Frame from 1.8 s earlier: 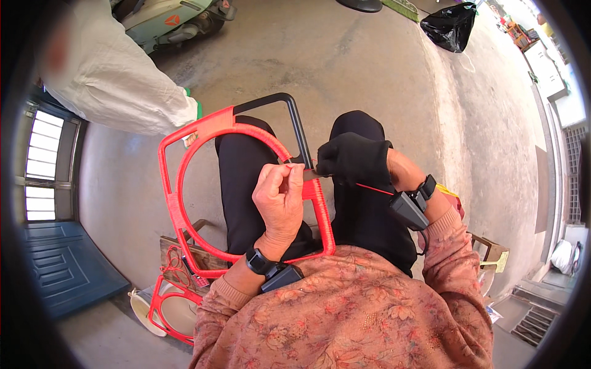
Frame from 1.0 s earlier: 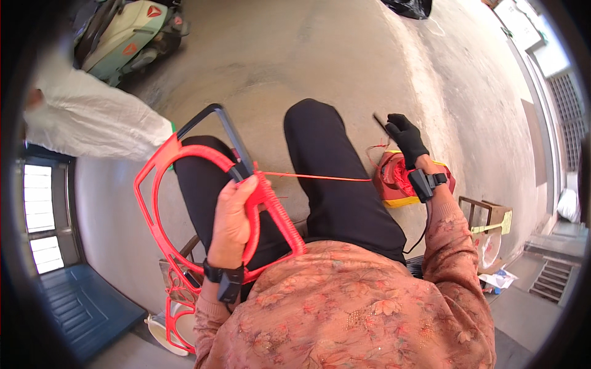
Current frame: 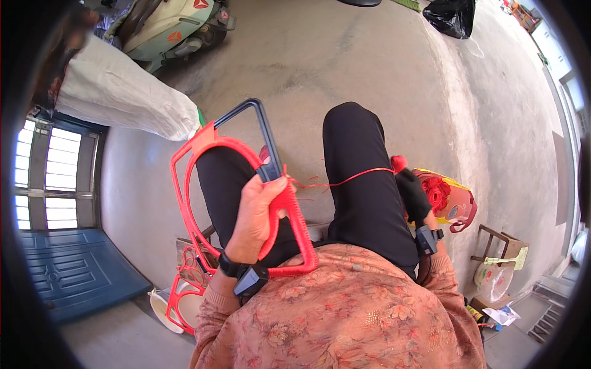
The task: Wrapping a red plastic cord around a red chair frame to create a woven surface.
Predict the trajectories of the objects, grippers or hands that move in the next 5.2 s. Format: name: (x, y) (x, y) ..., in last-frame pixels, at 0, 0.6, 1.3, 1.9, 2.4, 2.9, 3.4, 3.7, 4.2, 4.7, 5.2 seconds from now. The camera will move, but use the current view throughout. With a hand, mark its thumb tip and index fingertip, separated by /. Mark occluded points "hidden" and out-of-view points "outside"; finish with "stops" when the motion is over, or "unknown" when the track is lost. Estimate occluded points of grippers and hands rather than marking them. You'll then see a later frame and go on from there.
bundle of red plastic cord: (398, 165) (377, 164) (331, 164) (452, 154) (403, 177) (347, 184) (369, 175) (370, 180) (334, 128) (266, 174) (268, 169)
left hand: (277, 177)/(281, 173) (282, 181)/(287, 171) (276, 183)/(268, 169) (283, 180)/(289, 177) (281, 176)/(292, 179) (275, 175)/(295, 175) (280, 176)/(298, 176) (281, 177)/(301, 180) (275, 175)/(280, 166) (282, 184)/(284, 172) (284, 182)/(290, 176)
right hand: (398, 177)/(391, 168) (312, 219)/(303, 197) (337, 161)/(339, 152) (472, 139)/(462, 140) (436, 170)/(430, 172) (337, 167)/(335, 173) (382, 135)/(374, 142) (372, 147)/(371, 158) (352, 146)/(347, 125) (312, 181)/(308, 166) (340, 153)/(336, 153)

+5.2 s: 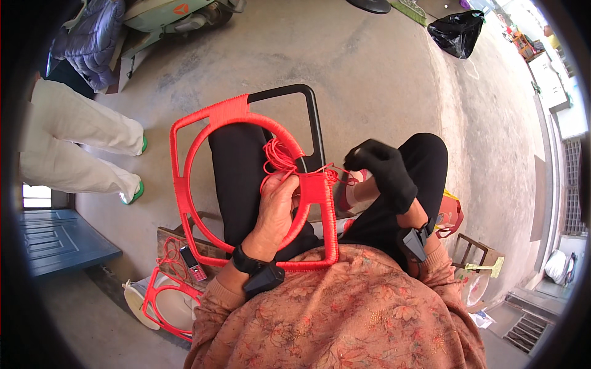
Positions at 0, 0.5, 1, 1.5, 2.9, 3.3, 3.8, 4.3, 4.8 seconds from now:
red and black chair frame: (251, 181) (251, 182) (249, 183) (251, 180) (254, 182) (245, 180) (238, 181) stops
bundle of red plastic cord: (282, 159) (300, 158) (470, 190) (354, 181) (317, 177) (343, 207) (372, 197) (342, 177) (337, 177)
left hand: (298, 174)/(304, 169) (296, 174)/(303, 165) (307, 176)/(316, 163) (311, 178)/(323, 172) (267, 177)/(282, 171) (293, 167)/(301, 165) (299, 171)/(307, 170) (308, 176)/(312, 172) (309, 177)/(312, 167)
right hand: (360, 151)/(353, 150) (334, 178)/(335, 164) (485, 175)/(475, 165) (332, 180)/(331, 169) (294, 171)/(296, 156) (320, 187)/(314, 183) (354, 192)/(352, 190) (323, 173)/(328, 164) (316, 178)/(319, 168)

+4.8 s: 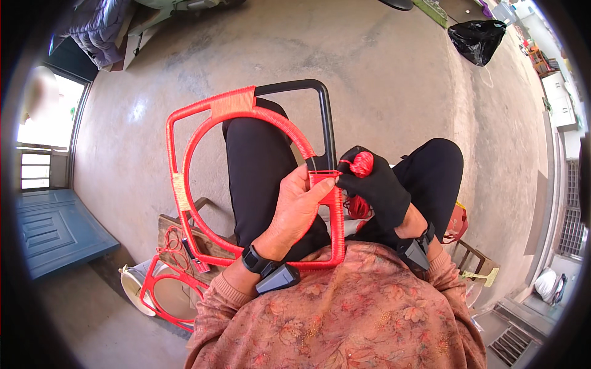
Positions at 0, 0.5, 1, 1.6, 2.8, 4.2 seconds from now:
red and black chair frame: (254, 176) (254, 175) (253, 177) (262, 177) (263, 177) (268, 176)
bundle of red plastic cord: (360, 181) (362, 182) (402, 199) (427, 196) (397, 187) (371, 196)
left hand: (332, 179)/(335, 168) (332, 175)/(335, 165) (313, 170)/(319, 165) (304, 167)/(316, 162) (313, 172)/(318, 169) (316, 168)/(340, 171)
right hand: (339, 180)/(342, 169) (341, 181)/(346, 171) (413, 232)/(409, 204) (448, 191)/(439, 173) (437, 204)/(439, 187) (366, 193)/(359, 183)

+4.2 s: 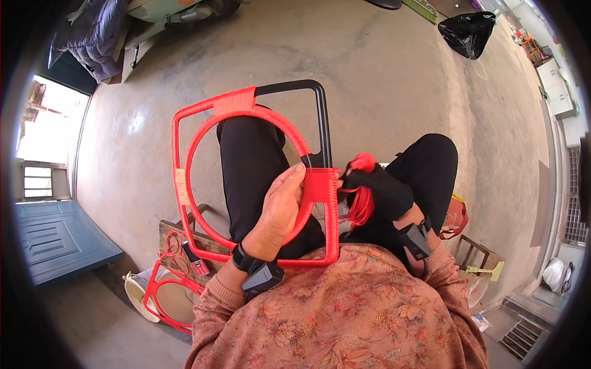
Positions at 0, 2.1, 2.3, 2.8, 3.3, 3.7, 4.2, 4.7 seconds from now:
bundle of red plastic cord: (361, 192) (368, 183) (372, 182) (388, 176) (407, 168) (464, 178) (371, 179) (402, 178)
left hand: (299, 165)/(323, 167) (305, 168)/(309, 158) (306, 172)/(313, 162) (300, 172)/(309, 165) (306, 168)/(321, 167) (305, 167)/(322, 164) (309, 169)/(324, 168) (305, 164)/(314, 169)
right hand: (356, 189)/(349, 180) (464, 154)/(463, 152) (441, 163)/(438, 154) (319, 196)/(318, 166) (415, 157)/(411, 150) (443, 161)/(434, 158) (356, 171)/(352, 175) (415, 189)/(411, 172)

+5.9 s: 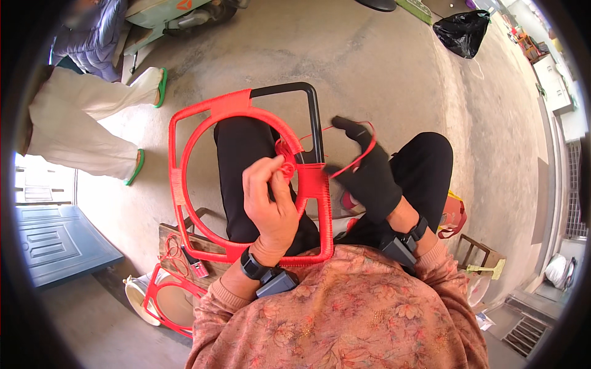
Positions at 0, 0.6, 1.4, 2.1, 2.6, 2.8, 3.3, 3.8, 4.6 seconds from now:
bundle of red plastic cord: (287, 157) (398, 179) (353, 188) (381, 180) (389, 128) (284, 163) (275, 153) (462, 176) (376, 178)
left hand: (279, 172)/(280, 161) (298, 166)/(300, 160) (299, 160)/(316, 162) (300, 162)/(323, 165) (294, 162)/(302, 157) (293, 163)/(285, 146) (299, 171)/(309, 166) (309, 165)/(324, 164) (313, 167)/(325, 166)
right hand: (325, 165)/(335, 123) (401, 166)/(404, 152) (364, 161)/(357, 158) (395, 144)/(396, 159) (381, 140)/(390, 125) (318, 158)/(304, 139) (320, 168)/(312, 155) (477, 158)/(467, 151) (360, 166)/(356, 162)

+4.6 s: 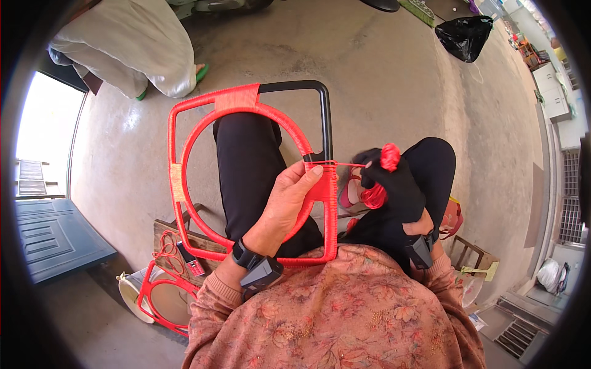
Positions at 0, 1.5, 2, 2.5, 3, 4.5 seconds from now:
bundle of red plastic cord: (380, 179) (298, 170) (352, 155) (427, 168) (460, 186) (355, 185)
left hand: (318, 167)/(330, 165) (298, 166)/(296, 156) (292, 162)/(285, 145) (303, 159)/(287, 140) (303, 160)/(295, 146) (297, 153)/(323, 160)
right hand: (365, 167)/(360, 162) (334, 159)/(338, 133) (367, 149)/(367, 132) (433, 143)/(436, 129) (481, 162)/(474, 156) (346, 166)/(338, 165)

